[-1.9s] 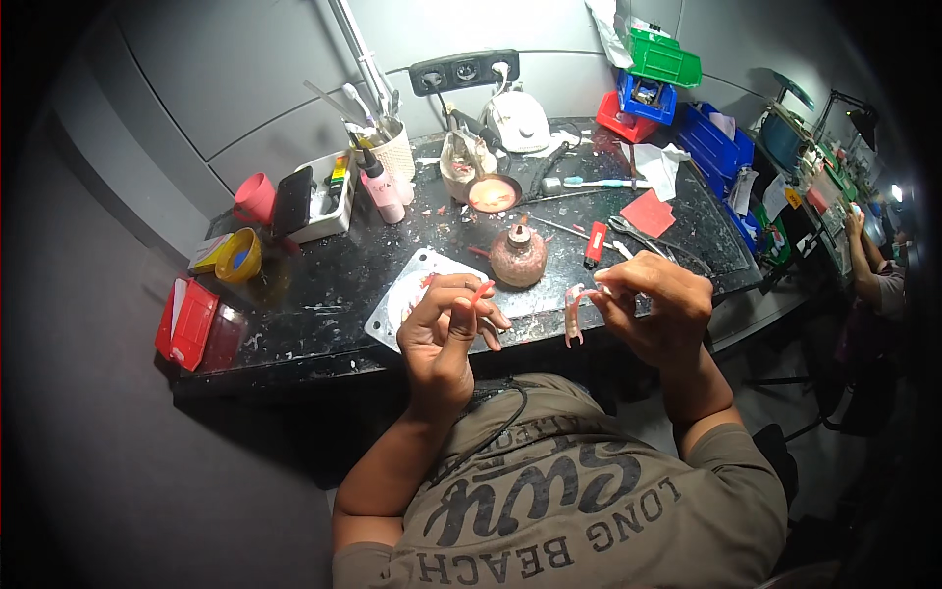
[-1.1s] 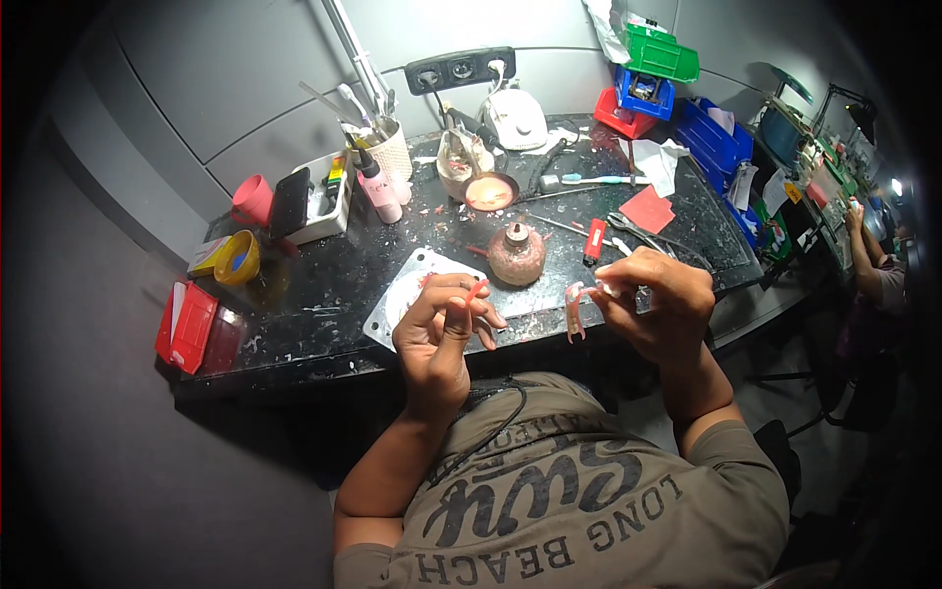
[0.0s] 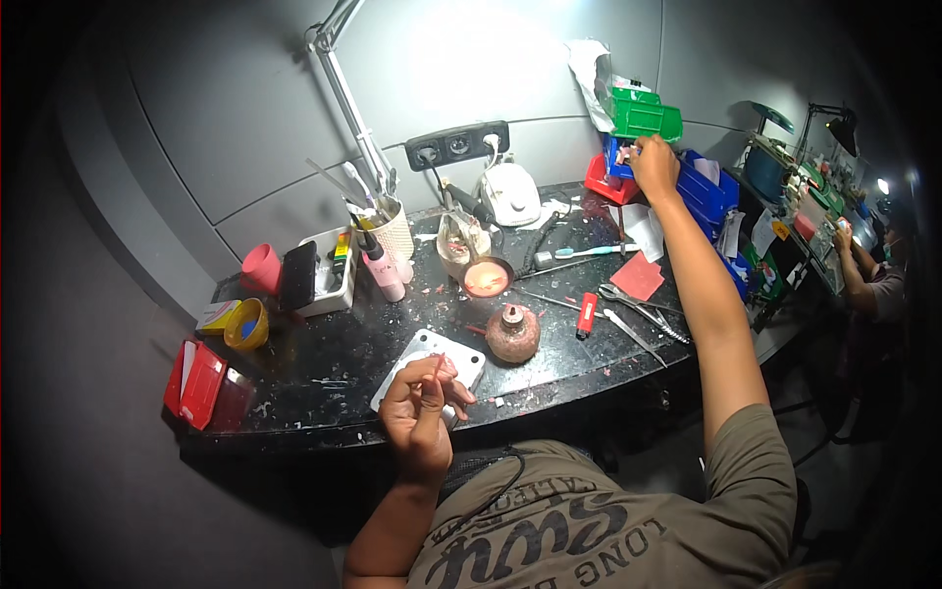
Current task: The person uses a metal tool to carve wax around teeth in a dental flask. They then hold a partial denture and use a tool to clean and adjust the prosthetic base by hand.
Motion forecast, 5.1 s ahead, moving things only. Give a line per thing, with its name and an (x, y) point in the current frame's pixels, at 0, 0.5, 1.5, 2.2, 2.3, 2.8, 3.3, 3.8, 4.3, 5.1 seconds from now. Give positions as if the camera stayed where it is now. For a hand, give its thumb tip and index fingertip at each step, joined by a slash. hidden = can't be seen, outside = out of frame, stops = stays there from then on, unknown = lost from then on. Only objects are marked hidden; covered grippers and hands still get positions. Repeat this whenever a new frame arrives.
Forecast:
thin red wax strip: (439, 365) (466, 365) (494, 376) (459, 396) (460, 396) (465, 402) (472, 420) (479, 417) (486, 421) (496, 407)
left hand: (426, 374)/(443, 371) (453, 377)/(464, 374) (455, 439)/(417, 395) (443, 401)/(435, 397) (441, 403)/(434, 399) (447, 408)/(451, 394) (462, 422)/(462, 419) (462, 414)/(467, 406) (465, 422)/(471, 414) (462, 412)/(461, 401)
right hand: (630, 147)/(635, 140) (622, 202)/(621, 189) (519, 380)/(514, 368) (482, 398)/(476, 384) (481, 398)/(477, 384) (486, 401)/(479, 390) (496, 417)/(482, 408) (496, 413)/(487, 404) (497, 421)/(484, 411) (511, 402)/(499, 396)

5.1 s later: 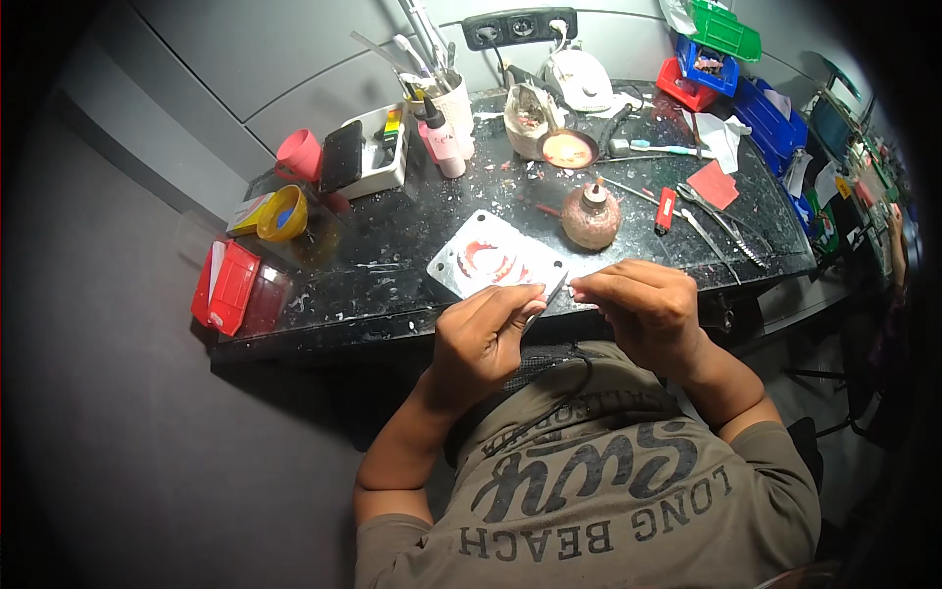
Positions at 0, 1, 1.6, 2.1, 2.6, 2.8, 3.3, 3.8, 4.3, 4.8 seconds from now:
thin red wax strip: (577, 296) hidden (508, 247) (516, 246) (520, 243) (515, 243) (516, 246) (504, 241) stops
left hand: (536, 299)/(537, 286) (526, 293)/(503, 254) (490, 246)/(480, 218) (495, 251)/(506, 239) (498, 252)/(506, 239) (496, 250)/(504, 237) (496, 252)/(499, 240) (491, 243)/(492, 231) (488, 245)/(490, 231) (485, 241)/(483, 222)
right hand: (593, 292)/(583, 282) (560, 280)/(560, 269) (535, 247)/(535, 237) (536, 246)/(536, 240) (544, 249)/(536, 241) (540, 252)/(527, 237) (538, 267)/(518, 242) (528, 256)/(518, 237) (525, 264)/(518, 243) (517, 264)/(514, 249)

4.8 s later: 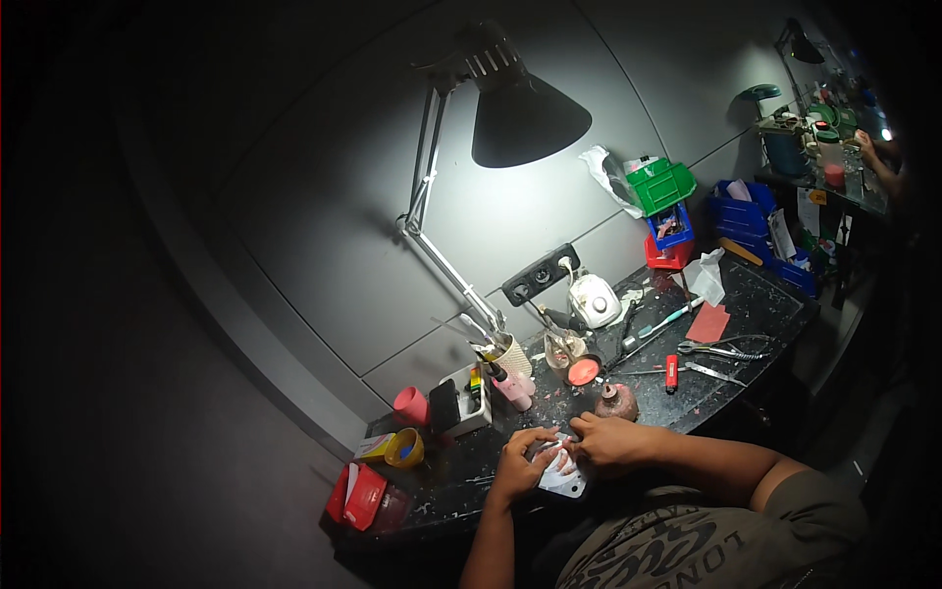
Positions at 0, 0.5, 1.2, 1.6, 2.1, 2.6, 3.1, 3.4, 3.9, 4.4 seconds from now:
left hand: (555, 449)/(552, 435) (552, 451)/(552, 438) (552, 449)/(550, 442) (560, 448)/(558, 431) (556, 448)/(553, 425) (557, 450)/(556, 427) (565, 446)/(558, 428) (566, 446)/(564, 423) (566, 443)/(564, 423) (584, 467)/(545, 440)

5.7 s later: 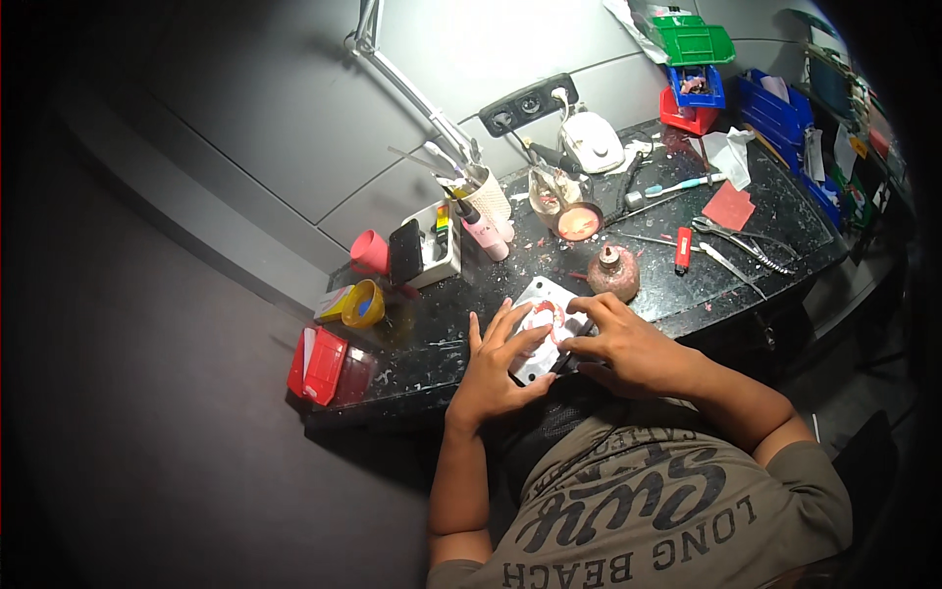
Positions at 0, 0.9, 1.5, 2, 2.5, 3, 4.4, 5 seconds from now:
thin red wax strip: (559, 315) (554, 337) hidden hidden hidden hidden hidden hidden
left hand: (549, 376)/(547, 327) (565, 355)/(546, 323) (556, 367)/(557, 348) (554, 365)/(549, 343) (553, 366)/(550, 350) (552, 367)/(550, 351) (534, 368)/(532, 347) (414, 348)/(406, 328)
right hand: (584, 366)/(562, 339) (578, 349)/(554, 313) (575, 346)/(556, 321) (579, 337)/(556, 320) (581, 341)/(555, 320) (581, 340)/(561, 329) (774, 405)/(756, 365) (736, 455)/(739, 464)

